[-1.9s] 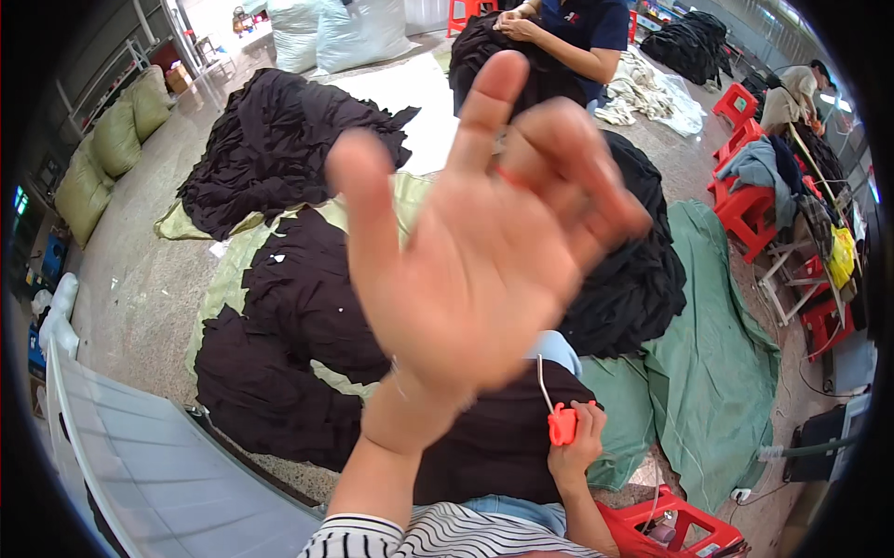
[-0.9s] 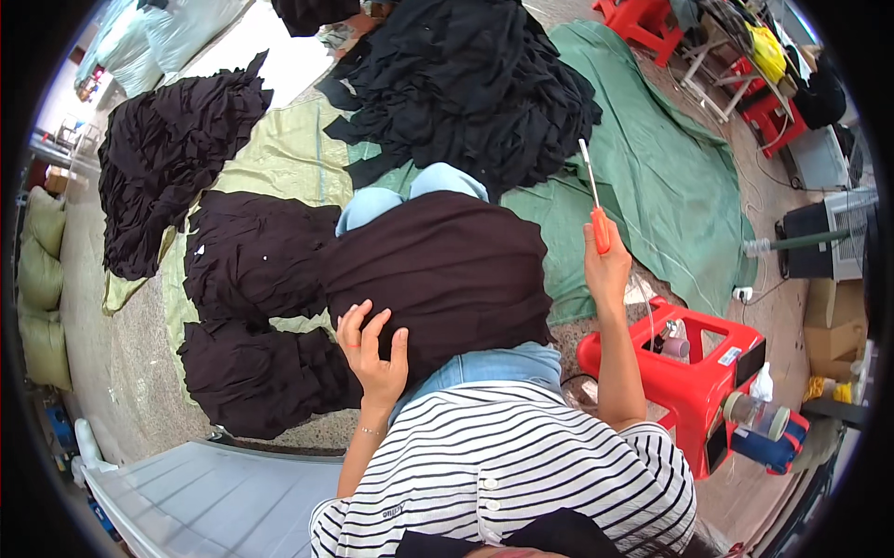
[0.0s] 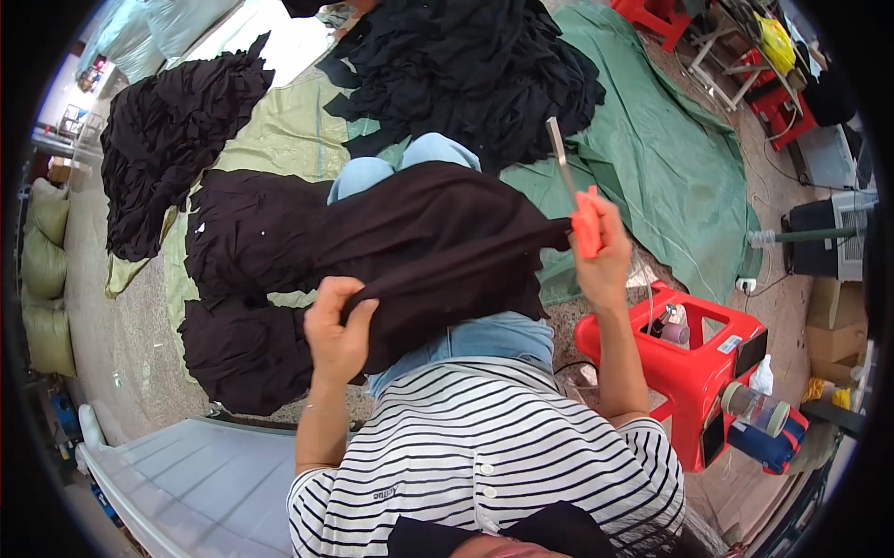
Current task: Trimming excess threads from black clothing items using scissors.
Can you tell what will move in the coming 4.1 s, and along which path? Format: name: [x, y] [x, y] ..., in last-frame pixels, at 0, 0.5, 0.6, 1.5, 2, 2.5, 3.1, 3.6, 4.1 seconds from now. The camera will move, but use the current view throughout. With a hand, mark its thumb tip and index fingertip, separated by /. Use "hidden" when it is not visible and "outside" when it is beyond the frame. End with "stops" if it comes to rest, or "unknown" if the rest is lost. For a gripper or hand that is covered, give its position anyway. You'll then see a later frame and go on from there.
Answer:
orange air-gun tool with metal nozzle: [584, 220] [500, 147] [507, 162] [413, 215] [422, 206] [432, 205] [451, 209] stops
dark buttoned garment: [440, 258] [421, 257] [414, 265] [499, 277] stops
left hand: [370, 297]/[361, 292] [377, 240]/[357, 213] [378, 246]/[349, 221] [294, 288]/[261, 272] [448, 232]/[461, 209] [451, 232]/[461, 212] [471, 247]/[483, 206] [468, 232]/[477, 217] [468, 237]/[475, 221]
right hand: [568, 223]/[581, 196] [515, 166]/[512, 123] [517, 176]/[506, 133] [443, 222]/[428, 175] [525, 299]/[537, 292] [557, 437]/[560, 441] [647, 488]/[652, 487] unknown

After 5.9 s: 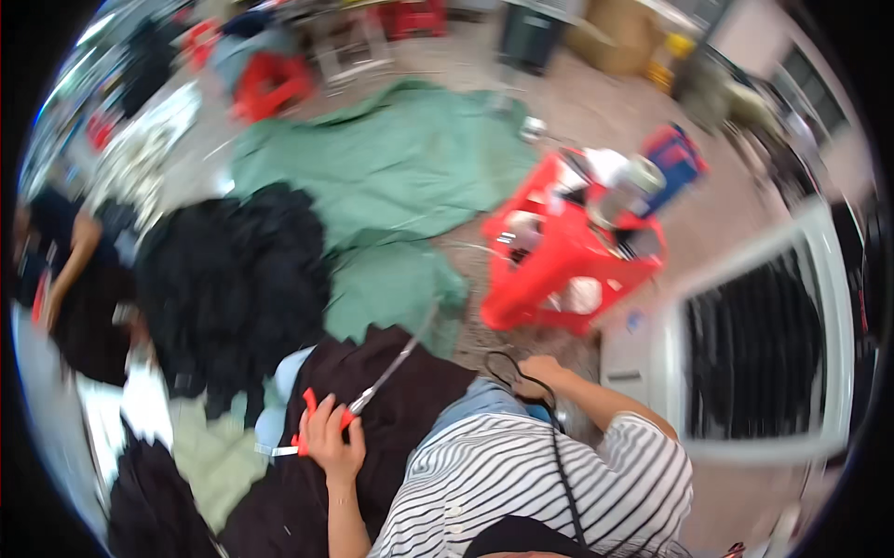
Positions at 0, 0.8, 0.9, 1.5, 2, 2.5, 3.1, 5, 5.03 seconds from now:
orange air-gun tool with metal nozzle: [316, 430] [322, 449] [320, 447] [330, 445] [325, 439] [322, 443] [324, 446] [436, 408] [435, 409]
dark buttoned garment: [377, 412] [377, 412] [377, 412] [377, 412] [377, 412] [377, 412] [377, 412] [363, 468] [363, 469]
left hand: [355, 418]/[342, 407] [358, 411]/[341, 409] [359, 409]/[341, 406] [367, 408]/[349, 407] [365, 406]/[346, 402] [364, 406]/[345, 404] [363, 407]/[344, 404] [344, 454]/[338, 447] [345, 454]/[339, 448]
right hand: [521, 386]/[529, 382] [187, 232]/[127, 203] [99, 324]/[67, 277] [467, 374]/[456, 368] [376, 420]/[369, 422] [276, 353]/[251, 307] [313, 389]/[286, 372] [447, 423]/[431, 400] [446, 425]/[433, 402]

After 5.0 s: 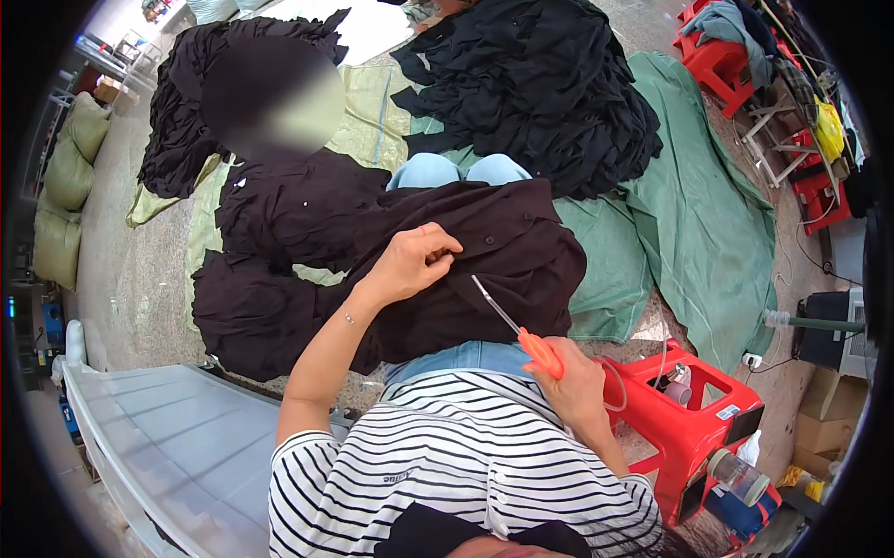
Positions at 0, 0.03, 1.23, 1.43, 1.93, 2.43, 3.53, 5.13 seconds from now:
orange air-gun tool with metal nozzle: [538, 352] [536, 352] [557, 337] [558, 340] [568, 336] [547, 279] [580, 322] [646, 277]
dark buttoned garment: [447, 286] [446, 286] [454, 281] [454, 282] [457, 268] [452, 276] [450, 280] [252, 177]
left hand: [449, 258]/[456, 249] [449, 258]/[456, 250] [481, 251]/[491, 239] [482, 240]/[483, 234] [464, 303]/[499, 277] [459, 281]/[474, 263] [499, 240]/[492, 229] [100, 114]/[91, 104]
right hand: [524, 368]/[544, 344] [521, 367]/[541, 346] [544, 349]/[567, 339] [543, 350]/[571, 350] [537, 353]/[576, 325] [560, 286]/[565, 262] [561, 330]/[588, 326] [630, 273]/[642, 270]

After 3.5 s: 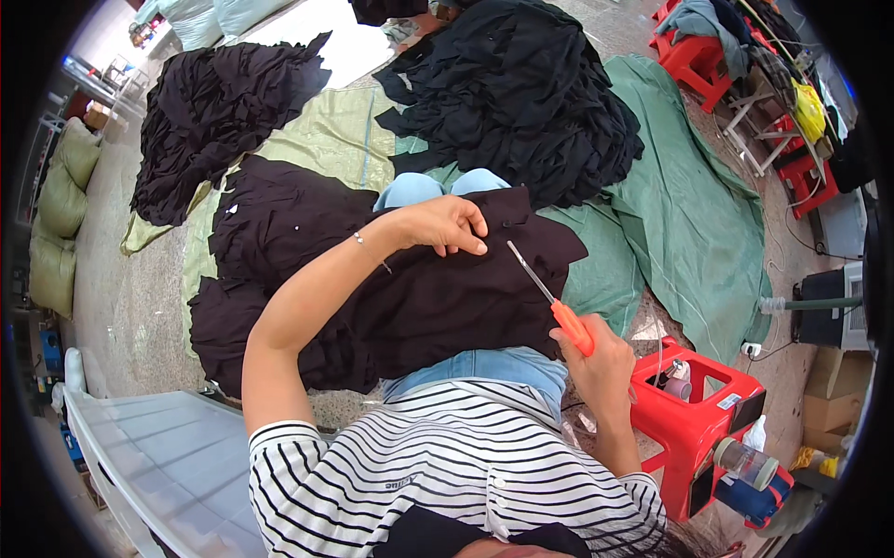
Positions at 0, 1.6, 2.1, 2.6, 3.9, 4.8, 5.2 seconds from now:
orange air-gun tool with metal nozzle: [570, 325] [633, 275] [618, 242] [606, 266] [488, 345] [598, 236] [561, 355]
dark buttoned garment: [440, 293] [248, 201] [84, 292] hidden hidden hidden hidden
dark buttoned garment: hidden [457, 291] [457, 291] [457, 291] [439, 287] [446, 276] [441, 268]
left hand: [485, 251]/[479, 241] [95, 141]/[85, 131] unknown
right hand: [551, 334]/[578, 328] [617, 274]/[629, 270] [599, 242]/[611, 228] [592, 270]/[605, 261] [495, 331]/[493, 302] [582, 246]/[601, 216] [548, 367]/[564, 349]

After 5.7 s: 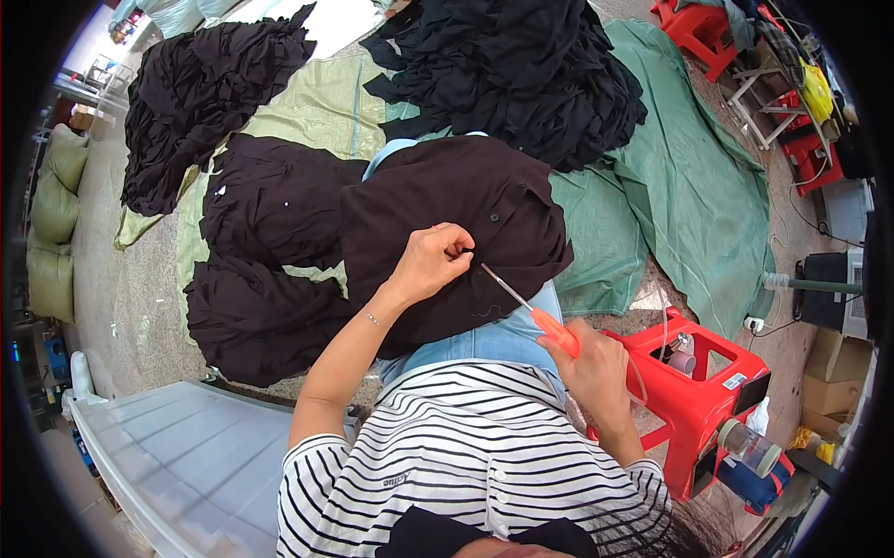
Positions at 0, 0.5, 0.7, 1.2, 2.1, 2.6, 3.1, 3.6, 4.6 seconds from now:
orange air-gun tool with metal nozzle: [553, 331] [574, 312] [575, 309] [576, 355] [612, 353] [651, 319] [643, 299] [629, 234] [595, 229]
dark buttoned garment: [436, 240] [436, 243] [434, 246] [435, 241] [445, 233] [452, 241] [459, 251] [194, 257] hidden
left hand: [467, 256]/[466, 246] [491, 221]/[497, 211] [489, 221]/[493, 210] [482, 270]/[478, 269] [525, 270]/[516, 260] [554, 194]/[564, 180] [533, 209]/[541, 190] [32, 292]/[30, 279] [451, 327]/[431, 289]
right hand: [542, 342]/[570, 341] [561, 321]/[588, 321] [559, 319]/[589, 324] [566, 363]/[586, 351] [599, 358]/[617, 360] [635, 313]/[644, 319] [630, 296]/[637, 300] [612, 239]/[624, 226] [577, 231]/[589, 225]

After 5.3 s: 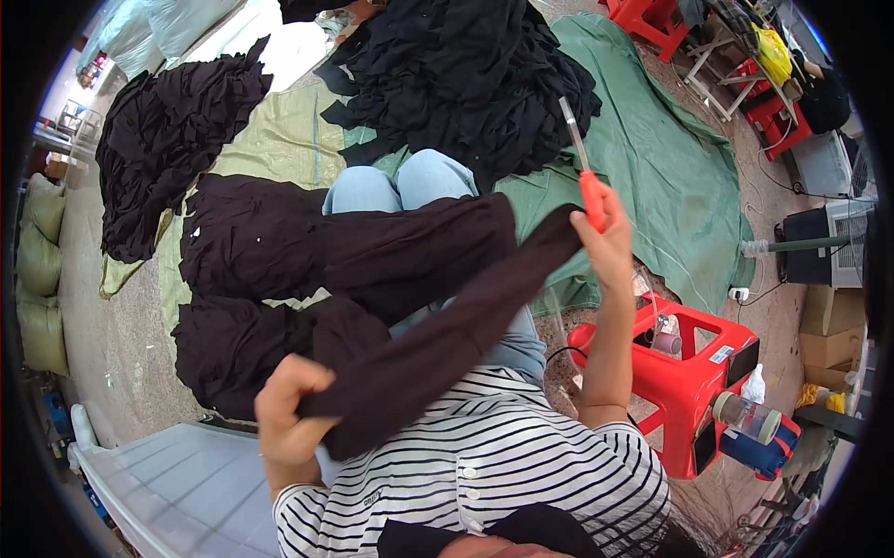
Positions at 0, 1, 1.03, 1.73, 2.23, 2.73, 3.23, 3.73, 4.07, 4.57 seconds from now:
orange air-gun tool with metal nozzle: [592, 198] [535, 250] [536, 258] [542, 340] [530, 349] [523, 345] [545, 336] [542, 334] [568, 327] [547, 346]
dark buttoned garment: [440, 342] [402, 251] [402, 250] [400, 246] [401, 246] [401, 244] [402, 243] [401, 241] [402, 239] [402, 249]
left hand: [341, 411]/[322, 392] [451, 294]/[451, 280] [451, 295]/[453, 280] [449, 289]/[454, 281] [446, 290]/[446, 283] [449, 291]/[448, 282] [467, 264]/[474, 252] [457, 254]/[459, 245] [469, 296]/[468, 284] [465, 263]/[452, 267]
right hand: [575, 213]/[584, 183] [516, 257]/[530, 216] [519, 268]/[533, 225] [526, 354]/[541, 328] [517, 358]/[532, 340] [510, 354]/[535, 349] [528, 341]/[547, 332] [526, 340]/[548, 337] [544, 328]/[563, 320] [531, 350]/[547, 335]

